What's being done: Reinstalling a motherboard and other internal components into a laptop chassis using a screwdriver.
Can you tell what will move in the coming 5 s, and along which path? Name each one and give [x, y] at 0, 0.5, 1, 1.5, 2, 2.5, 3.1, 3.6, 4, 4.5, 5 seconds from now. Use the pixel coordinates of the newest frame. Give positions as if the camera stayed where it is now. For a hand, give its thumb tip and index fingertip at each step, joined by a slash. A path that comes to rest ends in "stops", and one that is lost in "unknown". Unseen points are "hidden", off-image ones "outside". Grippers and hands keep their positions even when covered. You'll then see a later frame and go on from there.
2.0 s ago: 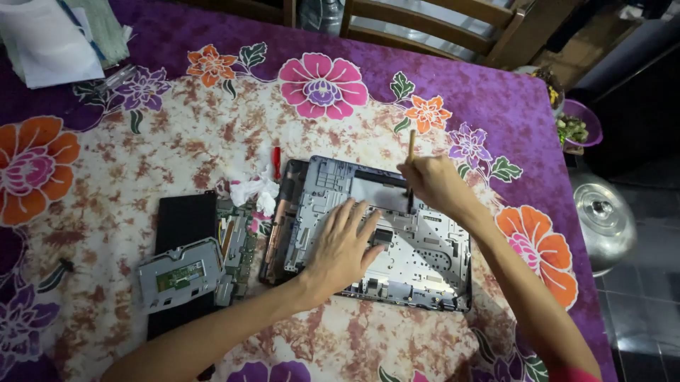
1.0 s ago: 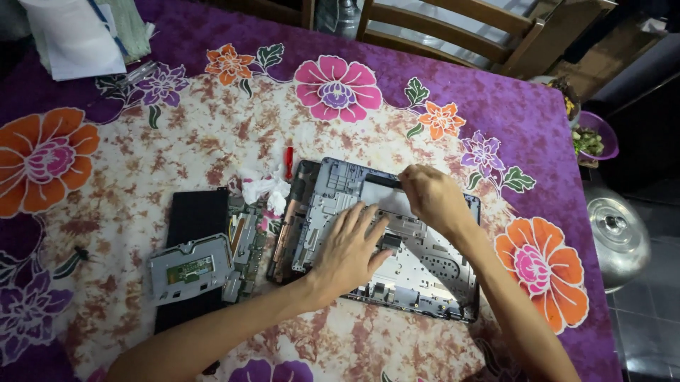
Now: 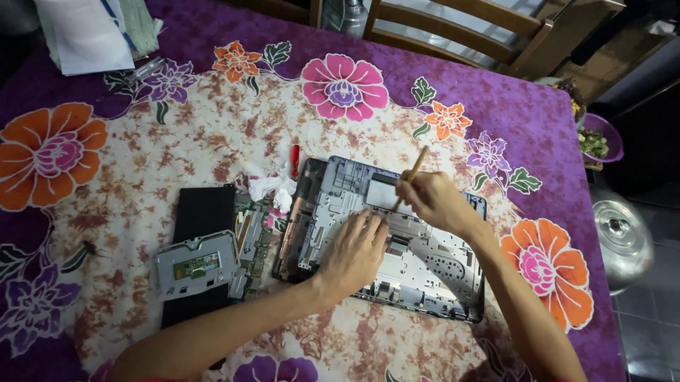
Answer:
wooden-handled brush: [411, 176] [431, 170] [437, 167] [435, 165] [420, 167] [406, 167] [396, 166] [408, 171] [412, 168] [428, 180] [427, 179]
right hand: [397, 187]/[399, 203] [417, 183]/[421, 193] [427, 172]/[435, 185] [429, 172]/[434, 182] [410, 170]/[412, 180] [386, 165]/[388, 178] [383, 167]/[379, 191] [389, 172]/[385, 196] [392, 170]/[387, 187] [420, 192]/[425, 201] [426, 199]/[428, 205]

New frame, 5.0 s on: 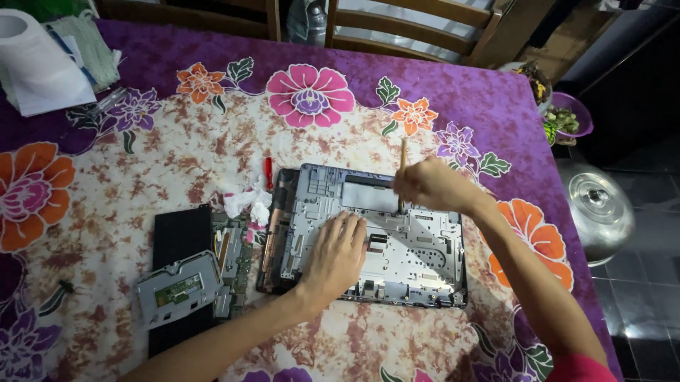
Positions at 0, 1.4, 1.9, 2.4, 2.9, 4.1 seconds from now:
wooden-handled brush: [402, 173] [445, 158] [371, 173] [359, 170] [374, 196] [256, 297]
laptop touchpad module: [178, 289] [178, 289] [178, 289] [178, 289] [178, 289] [185, 266]
crumpled white tissue: [248, 203] [248, 203] [248, 203] [248, 203] [248, 203] [238, 190]
left hand: [365, 244]/[362, 223] [364, 245]/[363, 222] [366, 245]/[364, 223] [366, 246]/[364, 230] [240, 267]/[237, 226] [196, 301]/[191, 241]
right hand: [403, 193]/[406, 198] [437, 178]/[450, 188] [365, 173]/[368, 185] [358, 159]/[354, 170] [363, 186]/[358, 181] [253, 212]/[249, 208]

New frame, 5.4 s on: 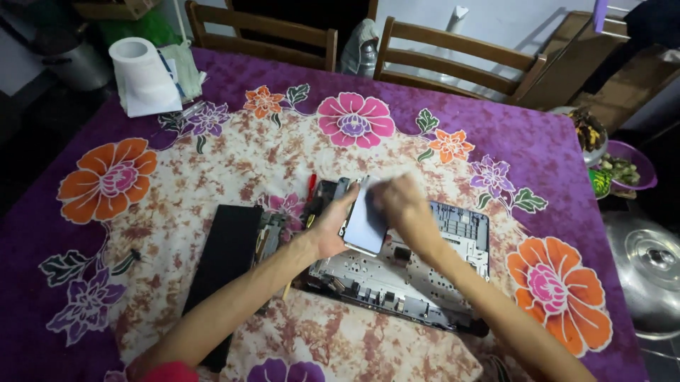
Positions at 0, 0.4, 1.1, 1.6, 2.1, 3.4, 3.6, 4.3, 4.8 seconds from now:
laptop touchpad module: [364, 218] [367, 209] [372, 212] [370, 218] [366, 205] [354, 193] [363, 196] [358, 203] [324, 156]
crumpled white tissue: [389, 178] [359, 224] [362, 219] [380, 205] [357, 219] [359, 209] [338, 227] [365, 204] [339, 225]
left hand: [360, 178]/[383, 200] [360, 170]/[383, 200] [358, 181]/[381, 205] [352, 187]/[372, 207] [358, 173]/[382, 195] [337, 156]/[371, 172] [341, 161]/[379, 183] [343, 175]/[355, 185] [298, 126]/[329, 137]
right hand: [378, 196]/[377, 195] [363, 240]/[358, 249] [364, 229]/[357, 232] [378, 215]/[377, 221] [359, 238]/[355, 237] [371, 224]/[361, 224] [348, 236]/[337, 236] [375, 216]/[367, 214] [348, 229]/[345, 225]

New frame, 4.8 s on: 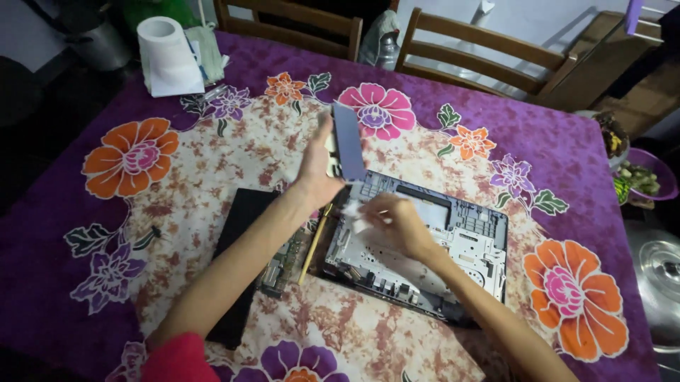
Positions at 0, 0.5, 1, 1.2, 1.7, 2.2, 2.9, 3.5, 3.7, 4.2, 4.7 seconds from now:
laptop touchpad module: [347, 143] [334, 152] [428, 195] [446, 208] [442, 194] [431, 191] [425, 191] stops
crumpled white tissue: [355, 214] [311, 214] [307, 202] stops
left hand: [323, 111]/[353, 124] [312, 121]/[347, 136] [431, 220]/[443, 168] [426, 230]/[460, 185] [390, 182]/[396, 163] [398, 187]/[404, 168] [396, 191]/[403, 175] [395, 192]/[400, 180] [392, 192]/[400, 181] [392, 201]/[403, 182] [403, 206]/[405, 187]
right hand: [365, 219]/[363, 215] [322, 215]/[317, 211] [469, 177]/[442, 170] [445, 207]/[446, 184] [465, 202]/[467, 184] [457, 199]/[461, 182] [449, 205]/[450, 190] [447, 206]/[449, 191] [447, 206]/[449, 191] [458, 213]/[456, 195] [454, 216]/[454, 201]

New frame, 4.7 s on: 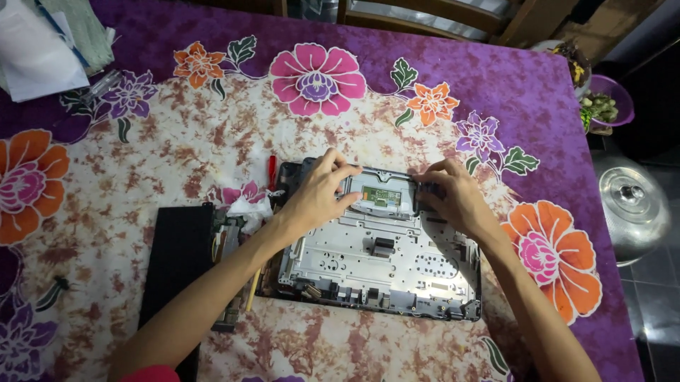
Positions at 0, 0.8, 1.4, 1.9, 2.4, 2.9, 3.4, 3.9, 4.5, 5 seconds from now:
crumpled white tissue: [250, 210] [250, 210] [254, 199] [257, 189] [228, 176] [262, 183] stops
red-handled screwdriver: [272, 171] [272, 171] [272, 171] [272, 171] [299, 163] [336, 151] [364, 169] [395, 165] [400, 172] [400, 183]
left hand: [360, 197]/[360, 174] [358, 200]/[355, 181] [292, 196]/[292, 185] [264, 218]/[254, 213] [276, 164]/[265, 157] [343, 168]/[339, 156] [370, 174]/[362, 167] [375, 205]/[370, 189] [360, 193]/[364, 191] [338, 170]/[339, 173]
right hand: [418, 197]/[418, 180] [421, 204]/[415, 184] [430, 199]/[420, 180] [424, 197]/[413, 175] [423, 197]/[411, 177] [372, 201]/[363, 179] [358, 190]/[371, 175] [385, 174]/[389, 164] [384, 174]/[386, 173] [381, 192]/[384, 188]

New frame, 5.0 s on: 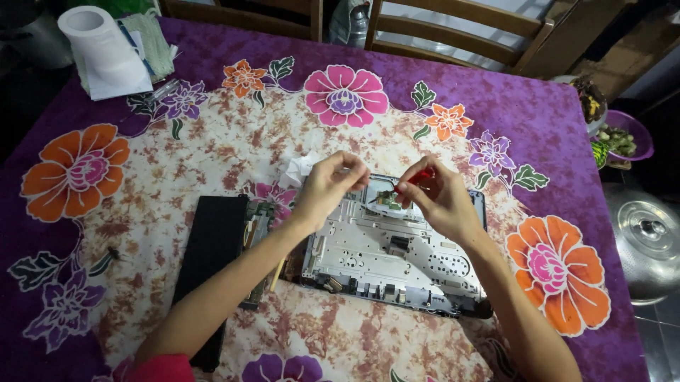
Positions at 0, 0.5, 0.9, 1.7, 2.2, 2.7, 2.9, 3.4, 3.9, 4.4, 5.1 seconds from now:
red-handled screwdriver: [416, 177] [428, 167] [430, 165] [429, 168] [434, 165] [434, 165] [434, 165] [432, 169] [443, 162] [458, 158] [410, 194]
left hand: [362, 168]/[362, 171] [370, 175]/[368, 173] [372, 173]/[371, 172] [369, 172]/[372, 170] [375, 173]/[377, 172] [374, 172]/[375, 171] [375, 173]/[376, 171] [380, 179]/[375, 174] [382, 168]/[377, 162] [409, 216]/[411, 213] [362, 175]/[384, 156]
right hand: [399, 186]/[402, 184] [428, 166]/[430, 163] [427, 163]/[429, 160] [424, 167]/[428, 164] [432, 163]/[434, 162] [433, 162]/[437, 160] [434, 162]/[436, 160] [426, 165]/[433, 165] [439, 161]/[444, 158] [457, 153]/[463, 152] [394, 198]/[400, 191]

